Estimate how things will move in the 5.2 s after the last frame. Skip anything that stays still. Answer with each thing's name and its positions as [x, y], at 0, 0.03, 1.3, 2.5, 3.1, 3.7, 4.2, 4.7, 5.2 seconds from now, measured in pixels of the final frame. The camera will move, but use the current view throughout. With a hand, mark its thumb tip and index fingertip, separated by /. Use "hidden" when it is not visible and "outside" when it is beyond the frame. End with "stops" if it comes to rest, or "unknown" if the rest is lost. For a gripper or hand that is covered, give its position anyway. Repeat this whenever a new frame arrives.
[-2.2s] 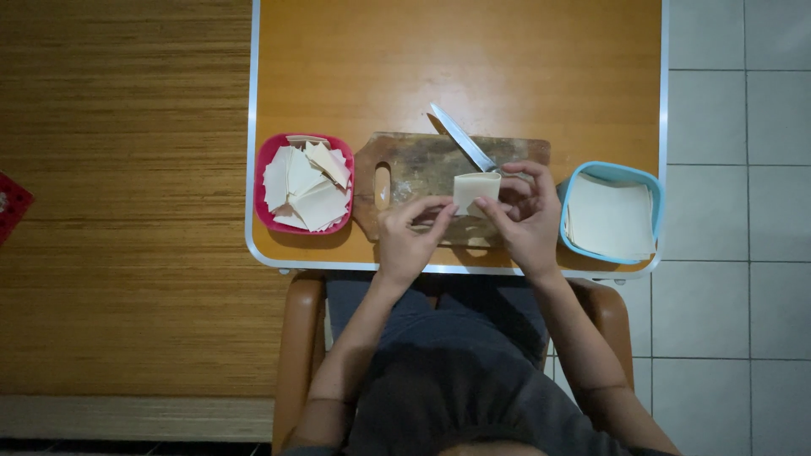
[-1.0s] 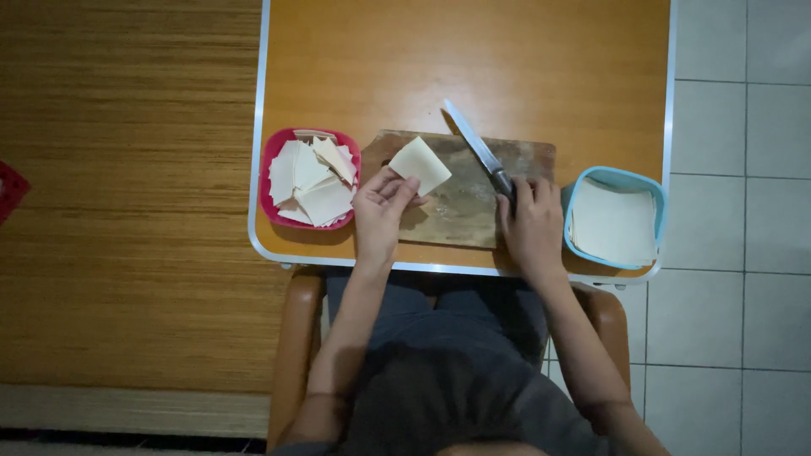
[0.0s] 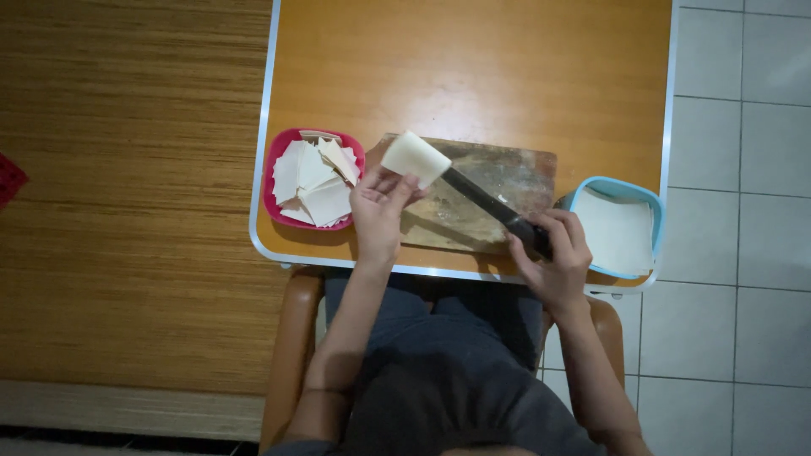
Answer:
kitchen knife with dark handle: [483, 201] [483, 201] [481, 199] [482, 197] [484, 194] [498, 198] [489, 180] [471, 174] [475, 174]
small folded dough wrapper: [416, 160] [422, 164] [445, 188] [454, 193] [453, 192] [435, 188] [434, 194] [359, 201] [302, 202]
left hand: [416, 173]/[404, 154] [422, 178]/[410, 159] [443, 206]/[416, 179] [454, 212]/[419, 182] [445, 209]/[414, 183] [421, 197]/[386, 183] [419, 208]/[404, 183] [344, 219]/[337, 200] [285, 204]/[281, 195]
right hand: [512, 229]/[529, 217] [509, 227]/[527, 215] [506, 220]/[526, 207] [508, 217]/[526, 203] [511, 213]/[529, 200] [520, 216]/[541, 203] [500, 207]/[519, 193] [485, 199]/[501, 193] [488, 198]/[504, 192]

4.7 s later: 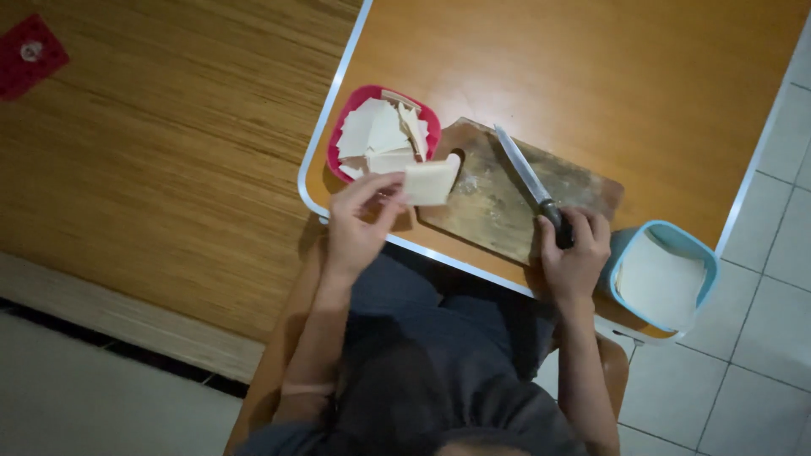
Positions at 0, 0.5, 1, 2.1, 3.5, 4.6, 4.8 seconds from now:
small folded dough wrapper: [428, 182] [368, 167] [375, 173] stops
large pale dough wrapper sheet: [661, 280] [661, 280] [661, 280] [661, 280] [770, 339] [596, 247] [583, 223]
left hand: [406, 196]/[406, 176] [349, 164]/[349, 154] [341, 166]/[330, 145] [609, 281]/[628, 263] [651, 285]/[663, 276] [602, 217]/[623, 223] [567, 184]/[573, 208]
right hand: [542, 214]/[561, 212] [545, 214]/[562, 212] [544, 217]/[562, 216] [720, 262]/[738, 253] outside [591, 302]/[610, 288] [586, 301]/[594, 294]

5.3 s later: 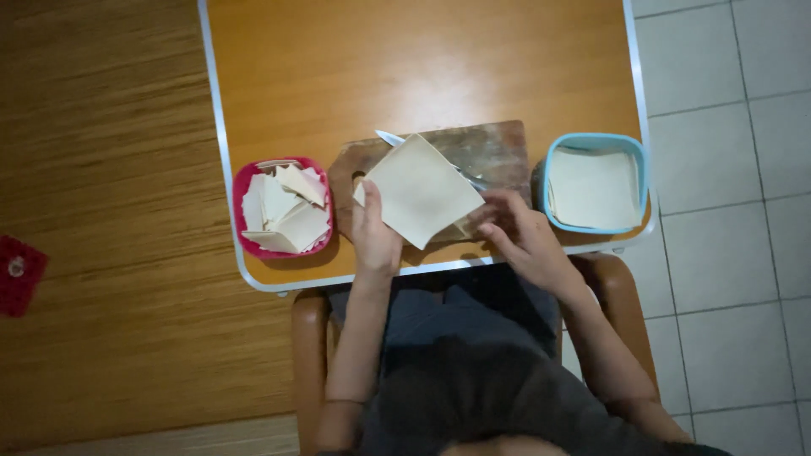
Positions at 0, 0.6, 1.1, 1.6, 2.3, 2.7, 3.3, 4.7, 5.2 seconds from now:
large pale dough wrapper sheet: [419, 190] [455, 214] [449, 220] [458, 206] [452, 196] [441, 194] [450, 212] [441, 225] [441, 217]
left hand: [364, 179]/[385, 165] [406, 213]/[417, 188] [412, 203]/[424, 205] [439, 215]/[442, 212] [453, 221]/[460, 222] [431, 205]/[437, 199] [427, 209]/[424, 195] [419, 210]/[424, 214] [427, 215]/[425, 217]
right hand: [478, 227]/[476, 201] [481, 196]/[485, 188] [491, 193]/[480, 195] [500, 180]/[496, 177] [451, 221]/[455, 212] [460, 228]/[445, 213] [466, 224]/[464, 205] [436, 269]/[463, 195] [436, 256]/[468, 187]

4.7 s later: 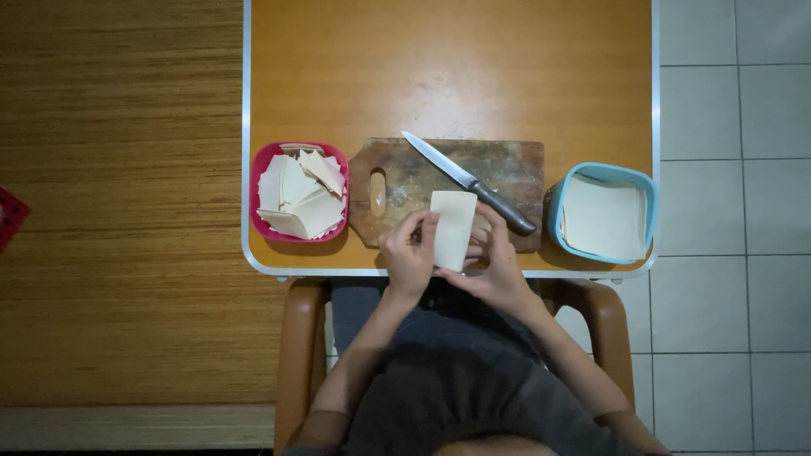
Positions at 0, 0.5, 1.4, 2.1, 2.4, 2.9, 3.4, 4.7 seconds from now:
large pale dough wrapper sheet: [452, 229] [454, 222] [457, 229] [471, 229] [475, 229] [475, 230] [471, 224] [450, 211]
left hand: [435, 210]/[439, 216] [442, 216]/[440, 218] [448, 222]/[445, 202] [465, 233]/[456, 222] [464, 233]/[460, 223] [464, 232]/[464, 219] [455, 228]/[453, 221] [439, 203]/[438, 210]
right hand: [440, 272]/[478, 203] [442, 260]/[485, 196] [481, 207]/[478, 211] [493, 201]/[490, 203] [478, 201]/[484, 198] [482, 199]/[489, 196] [480, 203]/[499, 180] [454, 241]/[457, 226]

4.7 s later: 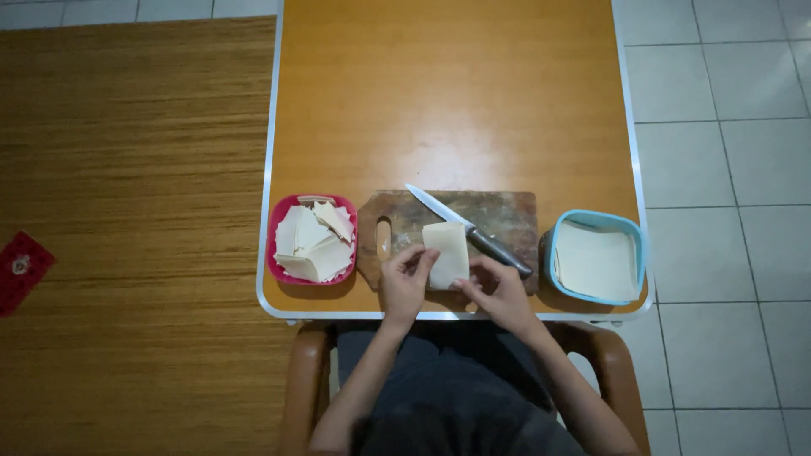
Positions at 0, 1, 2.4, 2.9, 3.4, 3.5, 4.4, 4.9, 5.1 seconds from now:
kitchen knife with dark handle: [469, 229] [469, 229] [466, 220] [502, 240] [511, 267] [506, 262] [482, 248] [473, 250] [475, 252]
large pale dough wrapper sheet: [447, 255] [447, 245] [425, 226] [412, 205] [401, 200] [406, 201] [426, 226] [407, 227] [432, 240]
left hand: [436, 247]/[436, 253] [441, 246]/[427, 243] [434, 250]/[412, 219] [419, 225]/[399, 198] [406, 221]/[387, 197] [412, 223]/[394, 198] [450, 245]/[437, 228] [432, 246]/[418, 229] [454, 264]/[448, 247]
right hand: [452, 284]/[455, 269] [458, 276]/[459, 267] [486, 254]/[489, 237] [517, 277]/[533, 258] [527, 291]/[540, 278] [524, 291]/[537, 277] [501, 274]/[513, 258] [500, 277]/[512, 261] [497, 273]/[506, 257]

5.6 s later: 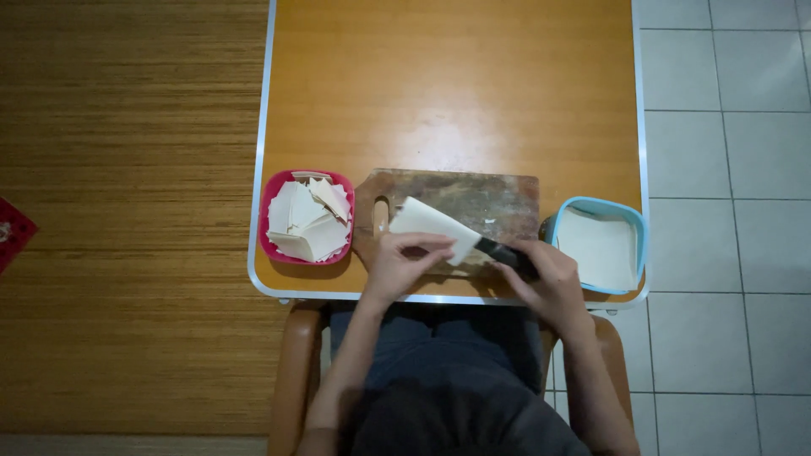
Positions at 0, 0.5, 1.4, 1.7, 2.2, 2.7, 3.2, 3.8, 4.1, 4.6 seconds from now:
kitchen knife with dark handle: [476, 241] [471, 240] [484, 238] [487, 239] [493, 239] [494, 240] [498, 242] [488, 241] [495, 240] [499, 239]
large pale dough wrapper sheet: [435, 229] [439, 231] [432, 228] [415, 226] [406, 223] [407, 225] [404, 226] [426, 232] [410, 228] [404, 227]
left hand: [452, 252]/[452, 237] [459, 256]/[458, 244] [439, 239]/[446, 240] [423, 234]/[430, 238] [411, 230]/[424, 237] [410, 230]/[424, 239] [406, 234]/[421, 243] [421, 244]/[439, 250] [409, 240]/[428, 245] [402, 236]/[423, 242]
right hand: [497, 261]/[506, 243] [496, 261]/[503, 242] [511, 259]/[519, 240] [514, 258]/[522, 239] [518, 258]/[526, 236] [519, 258]/[528, 238] [525, 263]/[532, 243] [510, 260]/[517, 239] [521, 259]/[530, 236] [522, 257]/[532, 236]

